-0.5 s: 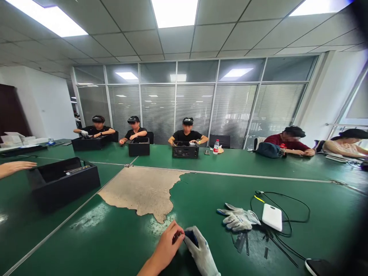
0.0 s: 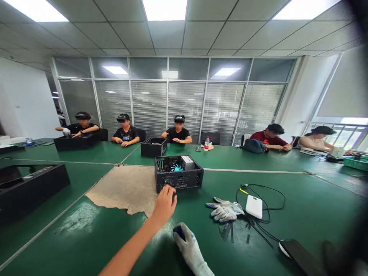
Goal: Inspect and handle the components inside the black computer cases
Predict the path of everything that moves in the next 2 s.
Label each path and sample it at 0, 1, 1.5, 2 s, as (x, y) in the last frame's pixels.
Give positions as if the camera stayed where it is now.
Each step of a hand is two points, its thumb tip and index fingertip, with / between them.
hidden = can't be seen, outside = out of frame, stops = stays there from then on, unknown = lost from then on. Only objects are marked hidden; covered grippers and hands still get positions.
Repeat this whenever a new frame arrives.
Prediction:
black computer case with blue fan: (179, 174) (163, 206) (163, 217) (165, 224)
left hand: (173, 195)/(175, 193) (156, 217)/(155, 220) (162, 220)/(155, 225) (154, 211)/(157, 207)
right hand: (175, 233)/(174, 234) (185, 207)/(182, 204) (162, 219)/(163, 220) (165, 222)/(165, 222)

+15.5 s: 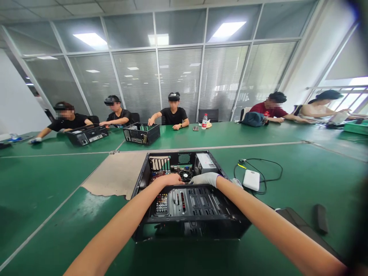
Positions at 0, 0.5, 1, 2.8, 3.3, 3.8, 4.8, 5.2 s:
large black computer case with black fan and drive cage: (187, 195) (187, 196) (189, 195) (174, 212) (104, 199) (48, 189) stops
left hand: (184, 184)/(180, 186) (182, 181)/(178, 182) (180, 191)/(177, 191) (174, 205)/(168, 195) (76, 239)/(95, 228) outside (176, 217)/(180, 219) (166, 207)/(168, 209)
right hand: (193, 190)/(192, 192) (189, 184)/(185, 185) (189, 195)/(192, 195) unknown

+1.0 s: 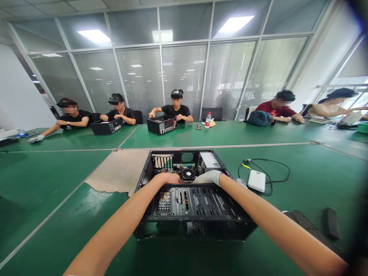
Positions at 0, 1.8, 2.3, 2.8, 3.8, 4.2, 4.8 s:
large black computer case with black fan and drive cage: (191, 194) (176, 211) (106, 196) (51, 184) stops
left hand: (183, 190)/(179, 189) (177, 204)/(171, 194) (77, 236)/(96, 225) outside (178, 216)/(182, 218) (168, 205)/(170, 207) (97, 204)/(99, 200)

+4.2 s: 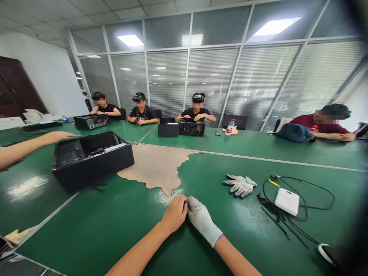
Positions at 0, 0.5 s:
left hand: (185, 202)/(187, 204) (121, 185)/(122, 182)

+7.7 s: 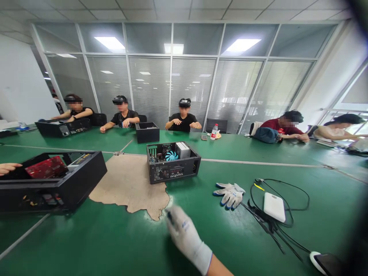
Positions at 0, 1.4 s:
black computer case with blue fan: (173, 162) (181, 217)
right hand: (168, 218)/(164, 211) (187, 224)/(184, 223)

